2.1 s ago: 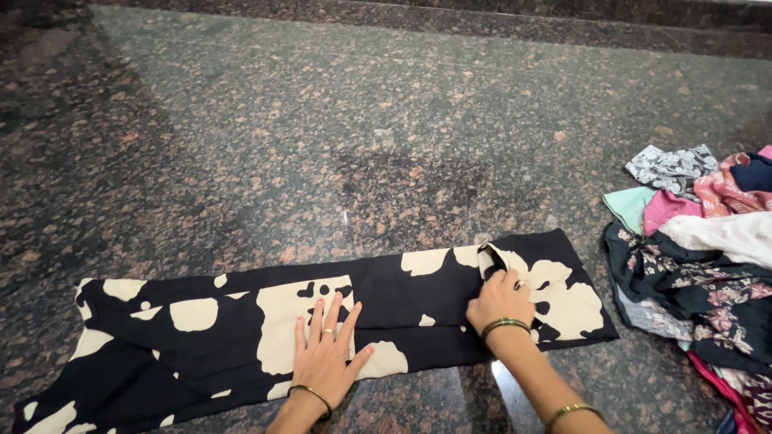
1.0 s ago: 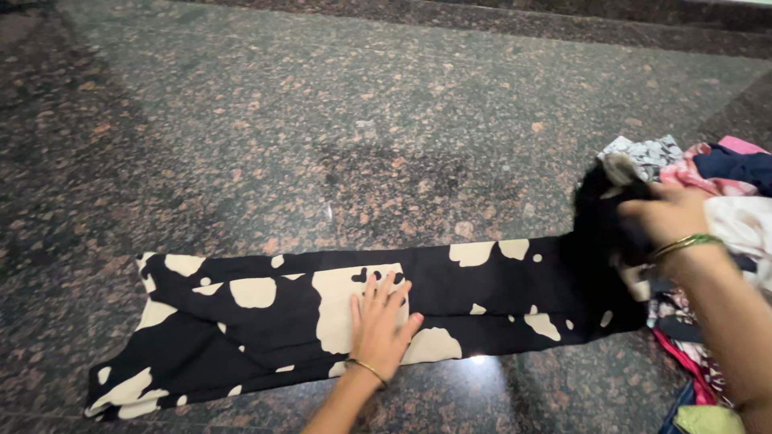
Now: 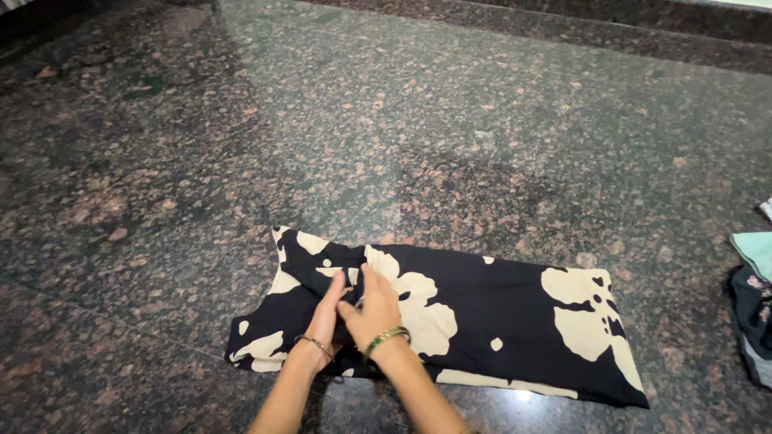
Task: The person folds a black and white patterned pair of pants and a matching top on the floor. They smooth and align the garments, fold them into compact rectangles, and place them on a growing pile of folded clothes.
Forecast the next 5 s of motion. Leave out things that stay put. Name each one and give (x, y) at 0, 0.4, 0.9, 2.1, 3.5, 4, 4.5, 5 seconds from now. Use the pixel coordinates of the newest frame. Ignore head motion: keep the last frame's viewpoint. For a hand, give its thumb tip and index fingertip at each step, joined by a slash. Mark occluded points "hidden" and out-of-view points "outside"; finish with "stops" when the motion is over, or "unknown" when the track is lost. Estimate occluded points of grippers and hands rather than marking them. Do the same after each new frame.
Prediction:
black and cream patterned top: (440, 319) (442, 319) (445, 314) (443, 309) (456, 287) (458, 312) (462, 327) (466, 314)
left hand: (335, 276)/(361, 291) (362, 269)/(328, 281) (316, 304)/(310, 277) (386, 275)/(399, 282) (394, 241)/(445, 255) (390, 304)/(373, 296) (464, 318)/(441, 276) (474, 311)/(446, 262)
right hand: (339, 301)/(365, 258) (387, 325)/(382, 294) (428, 330)/(416, 314) (516, 277)/(527, 265) (499, 335)/(465, 314) (450, 402)/(454, 366) (481, 275)/(479, 250) (491, 225)/(508, 219)

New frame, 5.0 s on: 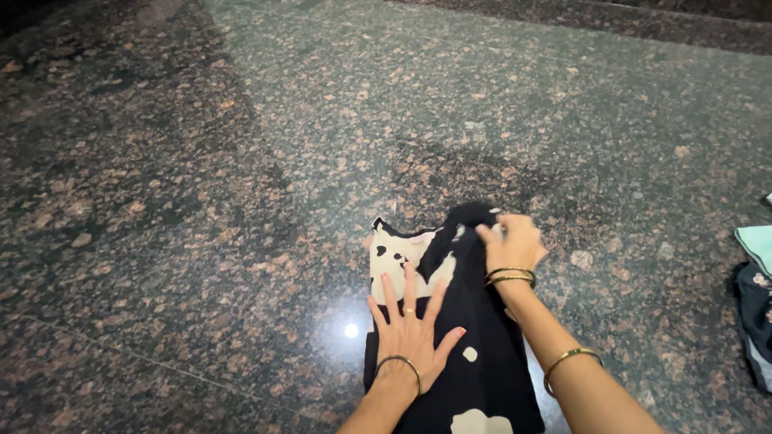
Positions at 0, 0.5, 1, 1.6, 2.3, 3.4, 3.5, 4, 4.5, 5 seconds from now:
black and cream patterned top: (452, 325) (439, 335) (441, 328) (440, 336) outside hidden hidden hidden hidden hidden
left hand: (460, 325)/(428, 271) (422, 303)/(412, 271) (431, 289)/(419, 246) (407, 345)/(370, 341) (452, 426)/(481, 433) unknown
right hand: (478, 225)/(497, 218) (455, 290)/(447, 266) (430, 279)/(438, 246) (482, 341)/(513, 329) outside unknown

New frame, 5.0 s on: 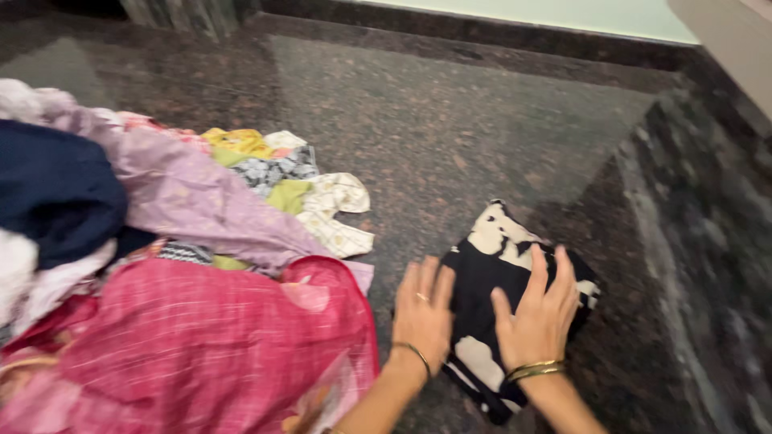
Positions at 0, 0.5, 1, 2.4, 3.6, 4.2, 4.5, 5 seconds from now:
lilac printed garment with tags: hidden hidden (142, 339) outside hidden outside outside outside
red and pink floral garment: (205, 350) (205, 350) outside outside outside outside outside outside
green garment: hidden hidden hidden outside outside outside (35, 351) outside
left hand: (448, 316)/(444, 273) (281, 367)/(289, 325) outside outside unknown
right hand: (497, 297)/(542, 257) (304, 306)/(317, 272) outside outside outside outside (150, 343)/(115, 336) outside

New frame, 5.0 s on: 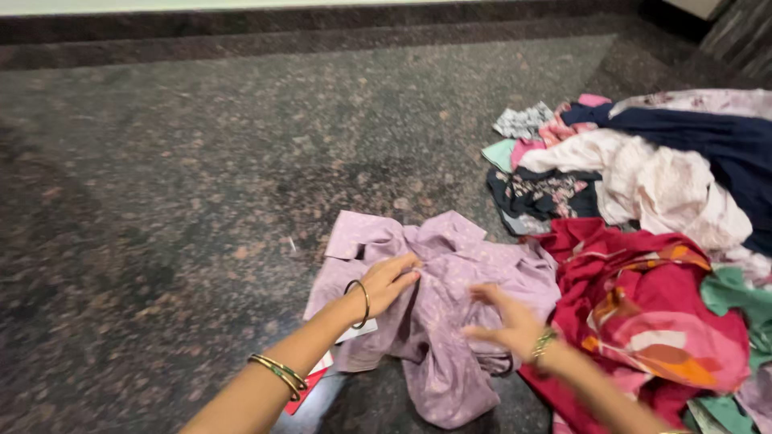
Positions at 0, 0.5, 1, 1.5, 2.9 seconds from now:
lilac printed garment with tags: (434, 301) (374, 284) (353, 275) (307, 337) (206, 322)
left hand: (417, 277)/(412, 275) (221, 271)/(205, 250) (221, 227)/(218, 230) (144, 292)/(124, 252) outside
right hand: (467, 333)/(472, 291) (479, 223)/(456, 200) (449, 192)/(455, 191) (478, 177)/(473, 163) (378, 235)/(374, 232)

